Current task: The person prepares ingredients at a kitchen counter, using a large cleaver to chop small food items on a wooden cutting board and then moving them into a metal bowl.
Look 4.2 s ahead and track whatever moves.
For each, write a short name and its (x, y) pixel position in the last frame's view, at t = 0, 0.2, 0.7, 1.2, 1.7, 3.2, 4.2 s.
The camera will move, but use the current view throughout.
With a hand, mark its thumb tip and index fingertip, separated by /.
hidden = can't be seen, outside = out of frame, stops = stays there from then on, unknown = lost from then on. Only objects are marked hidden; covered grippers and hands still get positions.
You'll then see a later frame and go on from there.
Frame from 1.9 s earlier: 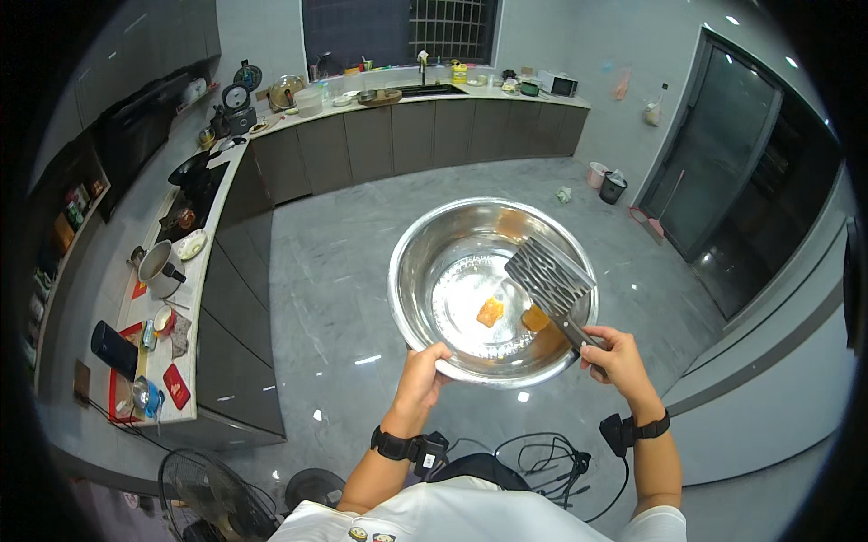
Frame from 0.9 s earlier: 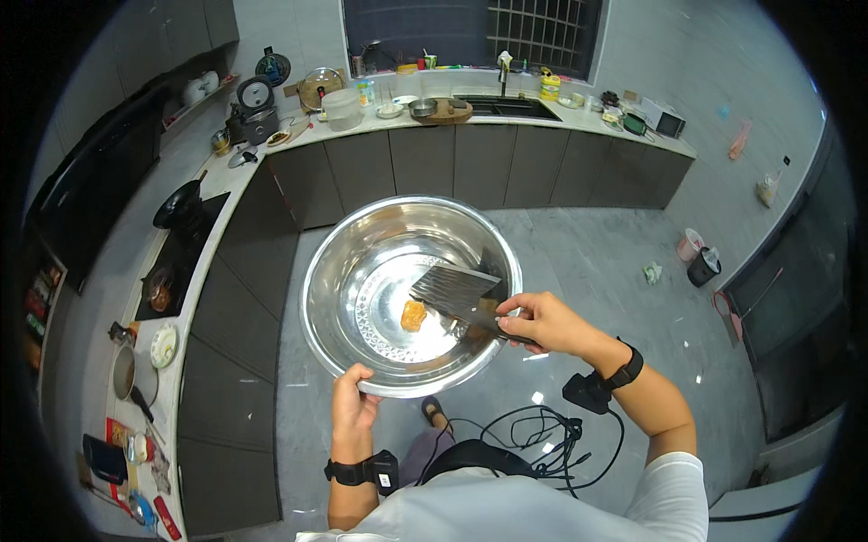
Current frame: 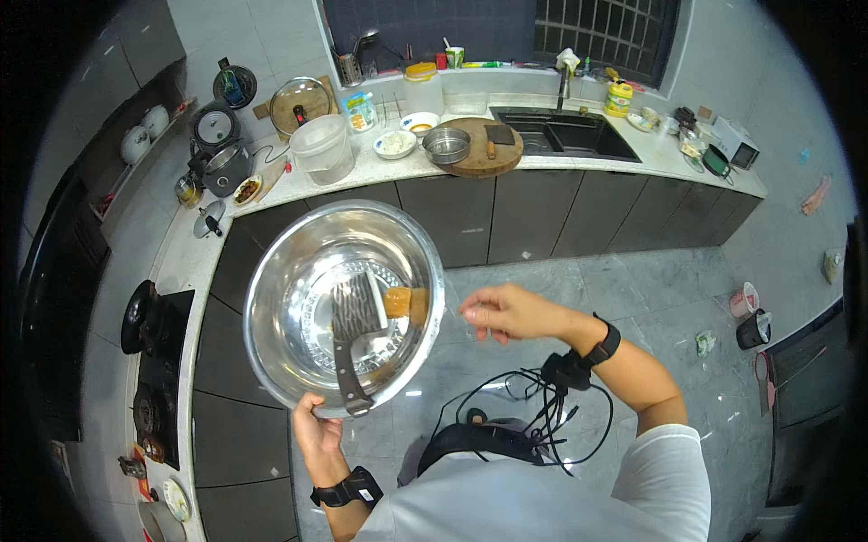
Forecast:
large steel bowl: (343, 308) (325, 274) (297, 207) (297, 192) (312, 174) (506, 116) (491, 233)
wavy-bladed cleaver with dark handle: (357, 322) (334, 282) (302, 213) (303, 197) (318, 179) (511, 121) (499, 235)
small round steel strainer pan: (446, 145) (446, 145) (446, 145) (449, 153) (509, 115) (662, 165) (662, 145)
bright orange food cube: (397, 302) (371, 266) (333, 203) (332, 190) (347, 173) (516, 120) (489, 218)
brownish orange food cube: hidden hidden hidden hidden (320, 193) (520, 132) (515, 243)
left hand: (316, 395)/(315, 390) (302, 357)/(299, 359) (273, 264)/(269, 267) (275, 239)/(271, 241) (289, 219)/(287, 222) (540, 150)/(541, 150) (573, 276)/(574, 277)
right hand: (467, 313)/(464, 318) (467, 224)/(468, 235) (458, 168)/(457, 176) (458, 170)/(456, 175) (525, 139)/(522, 143) (666, 182)/(667, 184) (600, 122)/(597, 123)

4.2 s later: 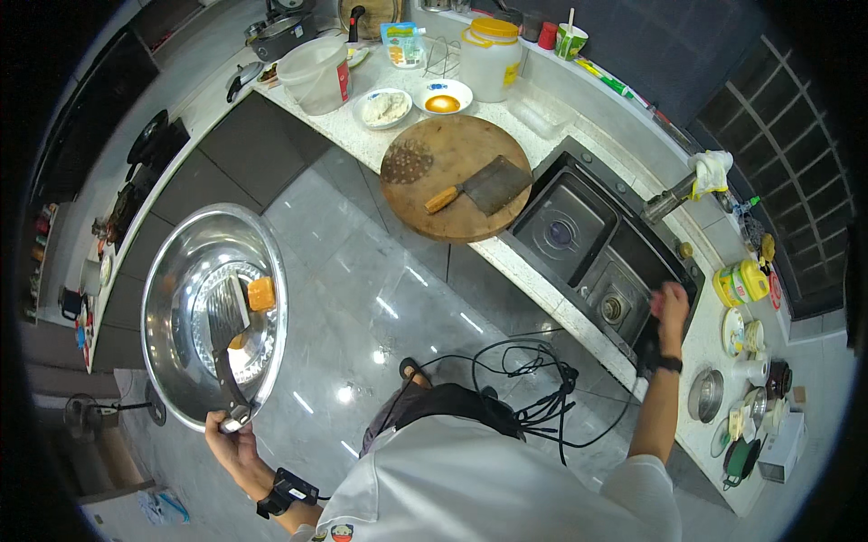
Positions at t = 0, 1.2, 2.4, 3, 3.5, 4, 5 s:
large steel bowl: (214, 317) (212, 291) (253, 264) (255, 259) (261, 258) (263, 252) (323, 206)
wavy-bladed cleaver with dark handle: (226, 322) (222, 295) (262, 270) (268, 264) (271, 264) (271, 258) (333, 213)
cleaver with wooden handle: (490, 187) (501, 173) (504, 125) (552, 96) (540, 98) stops
bright orange food cube: (260, 294) (253, 272) (299, 252) (306, 248) (310, 247) (312, 242) (373, 200)
brownish orange food cube: (236, 340) (233, 316) hidden hidden hidden hidden hidden
left hand: (219, 410)/(219, 411) (211, 384)/(211, 384) (240, 358)/(240, 356) (243, 354)/(244, 350) (246, 355)/(249, 347) (246, 346)/(243, 347) (294, 285)/(294, 282)
right hand: (667, 289)/(665, 285) (454, 216)/(462, 214) (509, 165)/(509, 167) (553, 129)/(551, 133) (551, 135)/(543, 132) (536, 152)/(542, 141) (454, 164)/(450, 150)

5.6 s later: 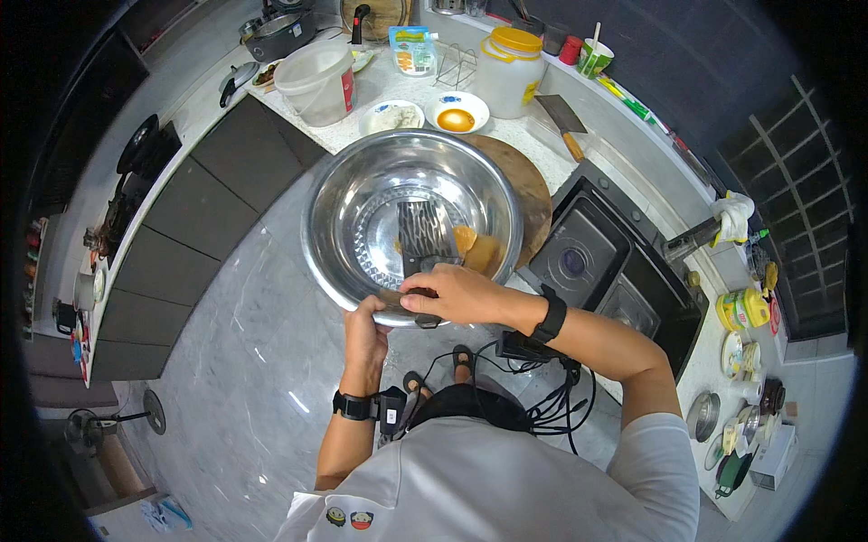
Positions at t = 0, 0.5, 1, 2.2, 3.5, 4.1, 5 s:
large steel bowl: (412, 226) (408, 229) (386, 242) (303, 235) (315, 166) (307, 143) (317, 115)
wavy-bladed cleaver with dark handle: (426, 243) (443, 229) (515, 170) (523, 203) (521, 181) stops
bright orange food cube: (465, 240) (449, 246) (435, 252) (346, 231) (351, 166) (342, 146) (349, 113)
brownish orange food cube: hidden (403, 248) (381, 260) (309, 253) (318, 185) (310, 162) (322, 133)
translucent plastic bucket with red label: (316, 83) (316, 83) (316, 83) (316, 83) (316, 83) (317, 64) (318, 50)
left hand: (377, 300)/(380, 294) (372, 302)/(376, 296) (341, 317)/(344, 312) (291, 299)/(296, 291) (303, 218)/(308, 213) (293, 188)/(300, 182) (316, 153)/(322, 151)
right hand: (407, 307)/(407, 291) (462, 283)/(452, 273) (566, 261)/(559, 216) (550, 277)/(551, 240) (534, 260)/(543, 226) (528, 266)/(540, 231) (522, 266)/(538, 233)

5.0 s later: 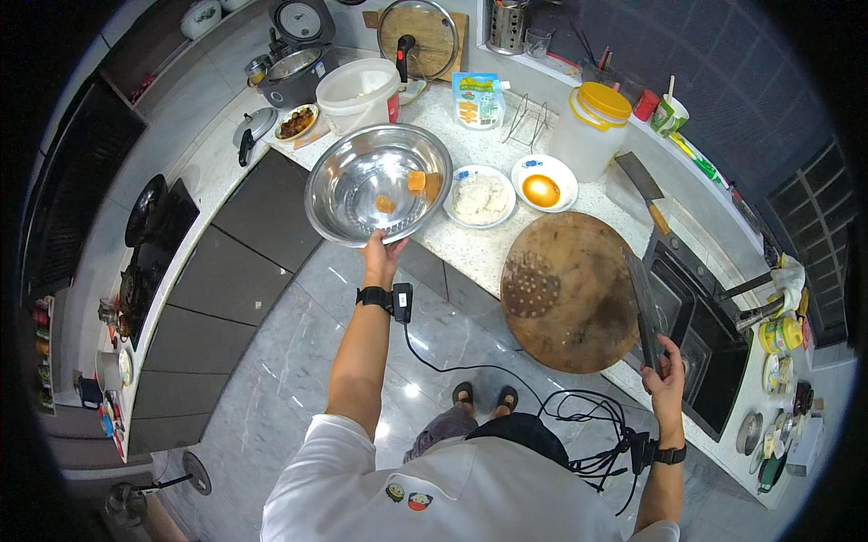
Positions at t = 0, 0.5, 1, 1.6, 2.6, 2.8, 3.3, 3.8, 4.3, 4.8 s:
wavy-bladed cleaver with dark handle: (640, 291) (637, 289) (629, 284) (626, 306) (631, 292) (628, 296) (639, 268) (615, 241) (589, 240) (586, 241)
brownish orange food cube: (385, 205) (387, 198) (388, 198) (385, 204) (534, 260) (560, 270) (567, 258) (567, 255) stops
left hand: (383, 231)/(387, 227) (383, 218)/(388, 221) (370, 202)/(362, 198) (390, 193)/(389, 199) (539, 243)/(536, 249) (568, 255)/(561, 262) (576, 240)/(565, 256) (576, 238)/(557, 246) (571, 258)/(556, 249) (576, 258)/(562, 248)
right hand: (645, 372)/(657, 339) (644, 370)/(655, 338) (641, 361)/(648, 326) (624, 374)/(637, 342) (638, 357)/(645, 320) (637, 364)/(631, 350) (641, 345)/(638, 328) (631, 316)/(633, 295) (618, 298)/(622, 281) (620, 296)/(623, 281)

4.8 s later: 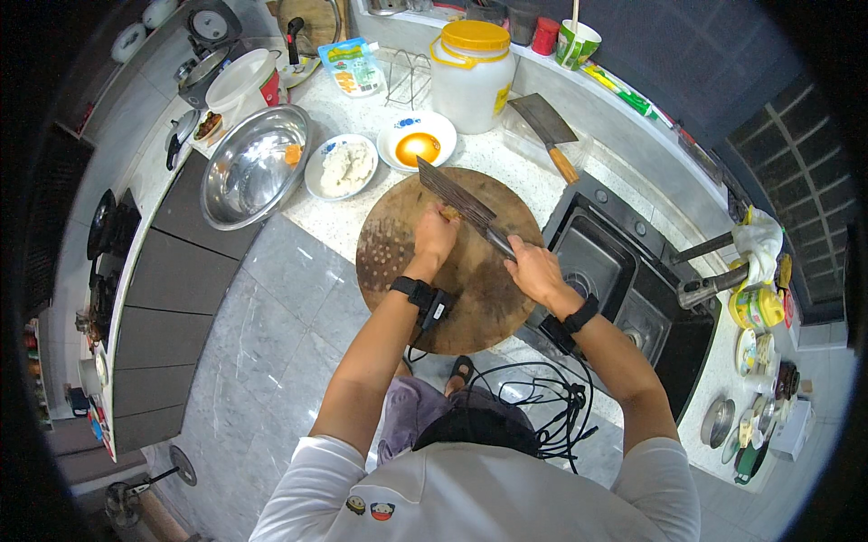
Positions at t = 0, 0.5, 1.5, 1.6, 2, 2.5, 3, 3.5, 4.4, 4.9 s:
wavy-bladed cleaver with dark handle: (460, 199) (462, 194) (463, 177) (460, 188) (465, 177) (460, 186) (461, 193) (461, 195) (464, 180) (490, 169)
right hand: (509, 261)/(514, 243) (513, 258)/(517, 235) (503, 253)/(510, 231) (501, 262)/(507, 241) (502, 254)/(511, 230) (499, 261)/(506, 240) (502, 266)/(509, 252) (504, 266)/(511, 248) (504, 256)/(512, 232) (520, 250)/(530, 229)

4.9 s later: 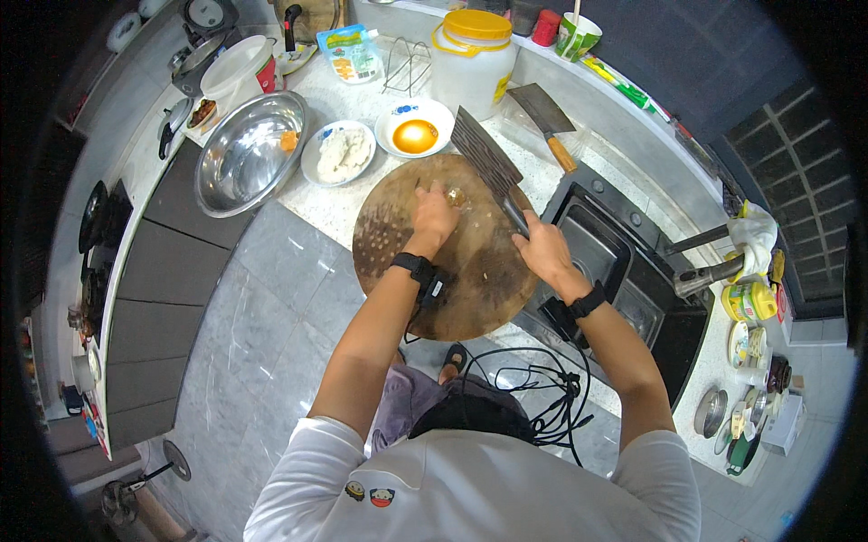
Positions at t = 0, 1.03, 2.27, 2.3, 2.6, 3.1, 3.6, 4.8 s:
wavy-bladed cleaver with dark handle: (490, 156) (495, 182) (493, 170) stops
brownish orange food cube: (454, 196) (368, 210) (361, 217) (360, 217) (355, 220) (349, 225) (337, 226) (330, 234)
left hand: (457, 209)/(441, 189) (376, 217)/(367, 220) (368, 225)/(357, 224) (367, 225)/(357, 224) (362, 228)/(353, 229) (356, 233)/(347, 233) (344, 236)/(334, 235) (336, 244)/(327, 241)
right hand: (518, 237)/(528, 217) (507, 235)/(515, 224) (479, 216)/(477, 213) (479, 214)/(478, 211) (474, 206)/(472, 200) (462, 186)/(465, 182) (445, 178)/(445, 176) (475, 201)/(480, 195)

